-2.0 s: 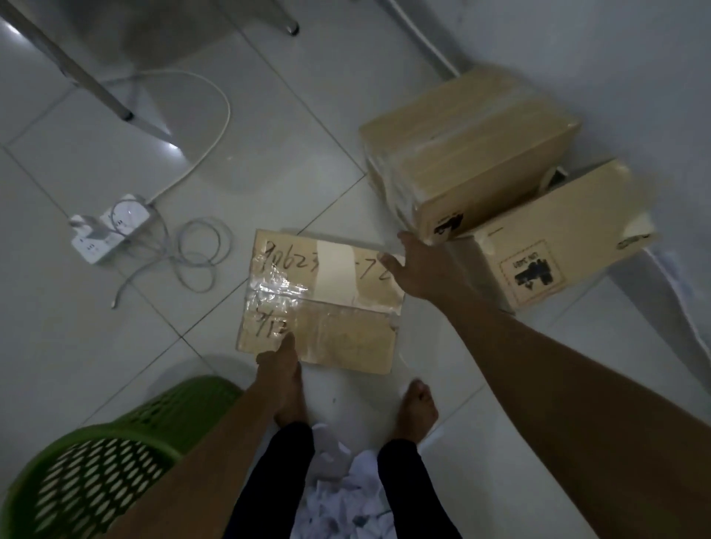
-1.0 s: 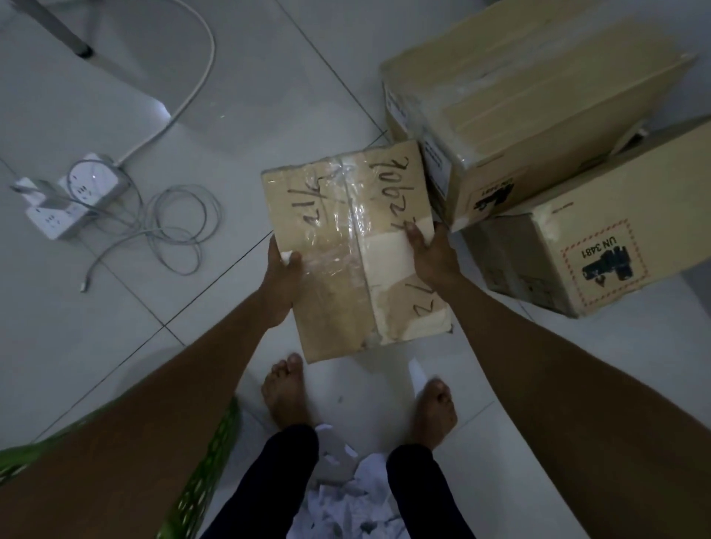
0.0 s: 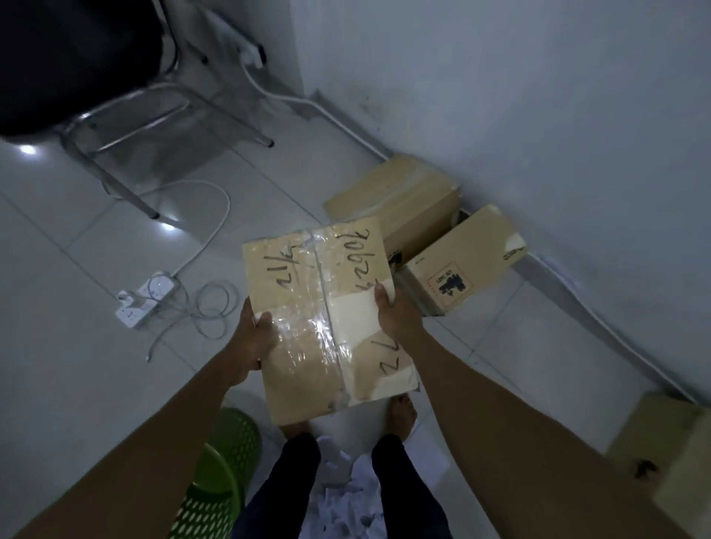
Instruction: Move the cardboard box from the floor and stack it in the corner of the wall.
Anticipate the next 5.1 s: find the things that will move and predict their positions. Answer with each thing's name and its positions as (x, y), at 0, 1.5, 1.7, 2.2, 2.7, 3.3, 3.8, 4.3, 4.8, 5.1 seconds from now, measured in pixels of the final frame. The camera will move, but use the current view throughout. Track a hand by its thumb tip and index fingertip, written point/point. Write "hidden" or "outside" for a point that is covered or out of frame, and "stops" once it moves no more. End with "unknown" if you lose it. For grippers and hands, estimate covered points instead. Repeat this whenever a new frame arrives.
cardboard box with handwritten numbers: (329, 319) outside outside outside outside outside outside outside outside outside
left hand: (273, 312)/(267, 294) outside outside outside outside outside outside outside outside outside

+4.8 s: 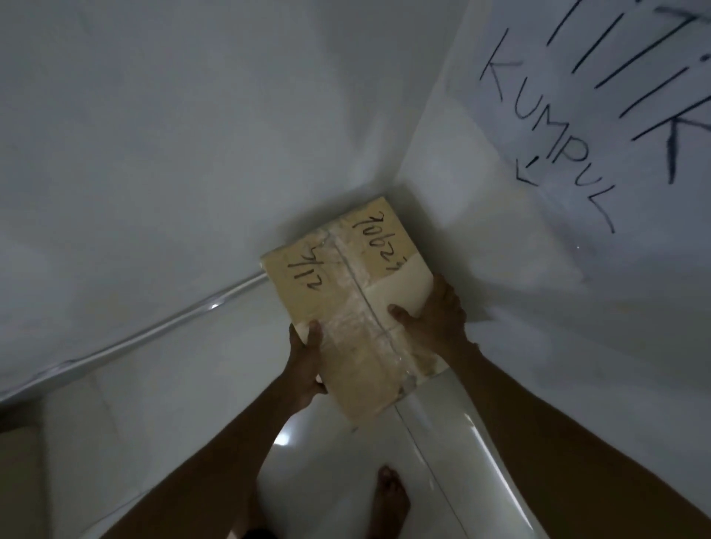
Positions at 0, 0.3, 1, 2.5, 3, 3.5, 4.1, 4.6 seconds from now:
cardboard box with handwritten numbers: (358, 306) (369, 293) (375, 276) (384, 258) stops
left hand: (318, 317)/(313, 316) (329, 297)/(323, 299) (322, 288)/(292, 292) unknown
right hand: (390, 308)/(436, 277) (400, 292)/(447, 264) (405, 278)/(444, 248) unknown

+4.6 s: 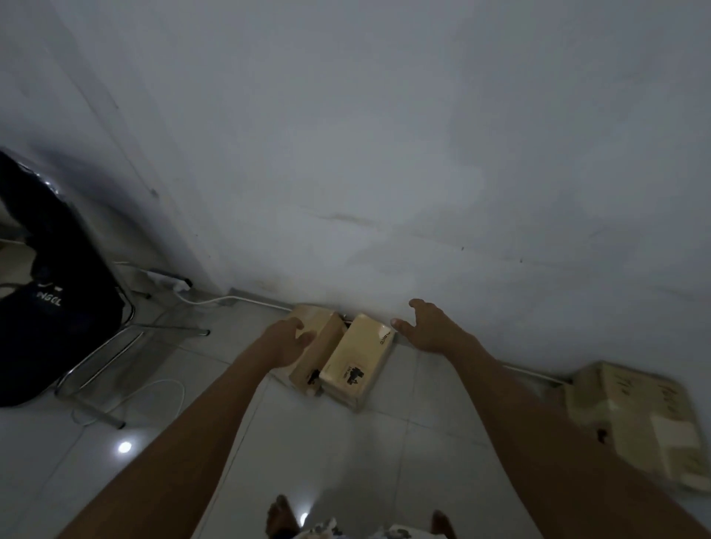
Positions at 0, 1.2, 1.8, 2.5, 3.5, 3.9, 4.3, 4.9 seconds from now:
large cardboard box with clear tape: (311, 345) (311, 345) (311, 345) (298, 343) (287, 342) (291, 333) (294, 306) (311, 281)
left hand: (313, 332)/(300, 326) (265, 302)/(260, 303) (266, 321)/(262, 322) (286, 329)/(274, 334) (273, 326)/(262, 334) (274, 310)/(262, 317) (270, 275)/(267, 286) (282, 236)/(279, 252)
right hand: (391, 323)/(411, 302) (315, 299)/(338, 294) (307, 322)/(329, 321) (312, 332)/(333, 343) (322, 326)/(323, 339) (333, 310)/(334, 325) (346, 274)/(346, 298) (369, 245)/(383, 279)

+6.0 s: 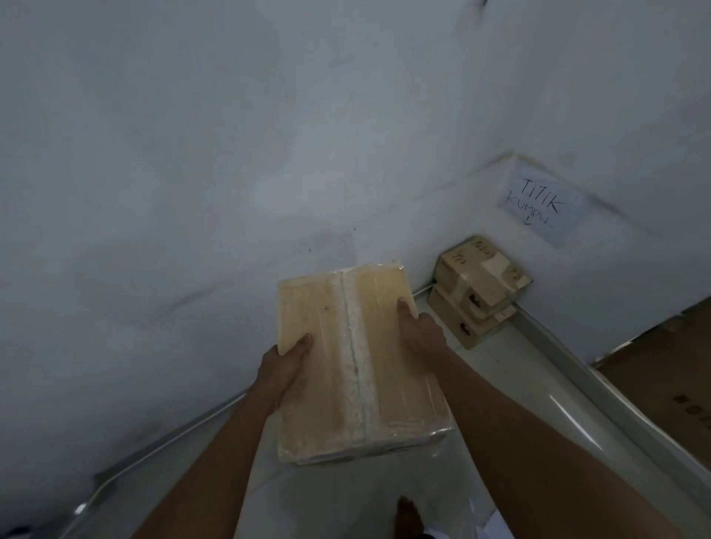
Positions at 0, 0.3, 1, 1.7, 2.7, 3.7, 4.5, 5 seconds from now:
large cardboard box with clear tape: (358, 362) (388, 352) (404, 318) (478, 281) (505, 252) (486, 264) (492, 255) (495, 247)
left hand: (312, 330)/(298, 345) (349, 321)/(334, 333) (371, 276)/(352, 292) (459, 244)/(437, 262) (499, 211)/(473, 237) (475, 248)/(470, 258) (478, 243)/(470, 255) (485, 238)/(472, 244)
right hand: (402, 297)/(417, 318) (431, 283)/(442, 306) (454, 256)/(460, 280) (525, 218)/(527, 240) (532, 206)/(543, 219) (499, 235)/(513, 227) (503, 238)/(507, 224) (511, 238)/(512, 228)

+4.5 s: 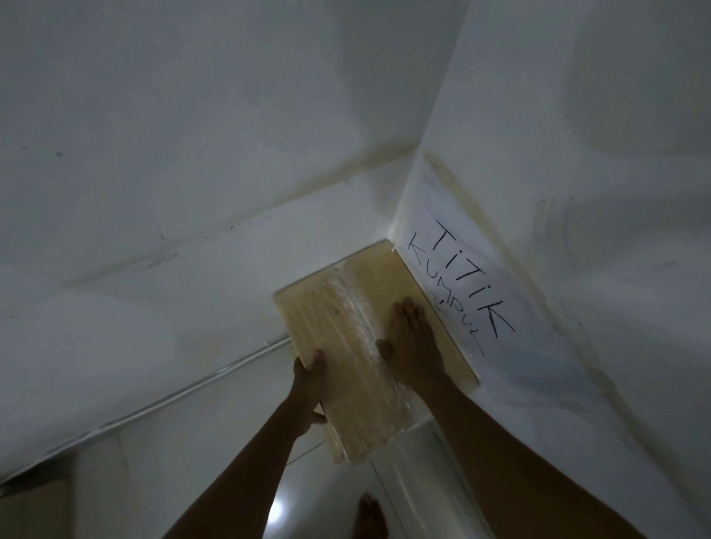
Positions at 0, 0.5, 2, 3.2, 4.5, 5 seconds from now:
large cardboard box with clear tape: (370, 347) (369, 341) (390, 324) stops
left hand: (319, 345)/(312, 355) (316, 359)/(301, 352) unknown
right hand: (380, 337)/(402, 298) (384, 359)/(402, 319) unknown

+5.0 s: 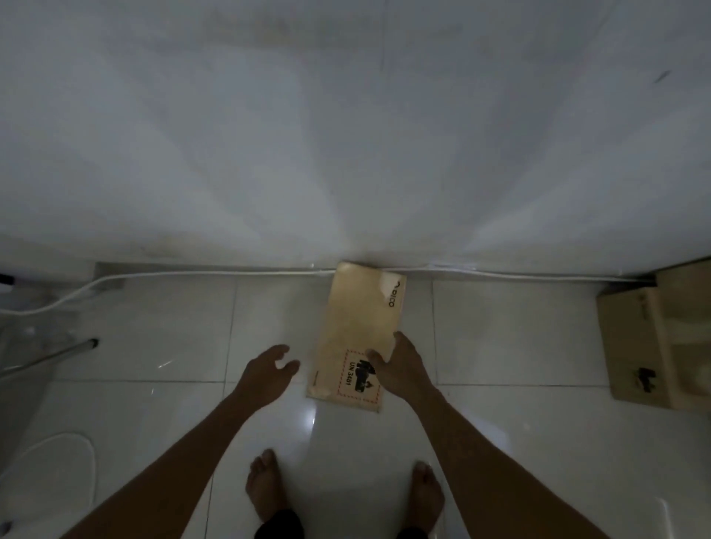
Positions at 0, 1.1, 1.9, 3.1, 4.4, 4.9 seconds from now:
cardboard box with UN 3481 label: (358, 336) (428, 358) (406, 355) (710, 438) outside outside
left hand: (299, 362)/(288, 350) (379, 329)/(358, 329) (379, 333)/(375, 327) unknown
right hand: (364, 349)/(389, 336) (477, 348)/(472, 360) (468, 357)/(457, 364) unknown

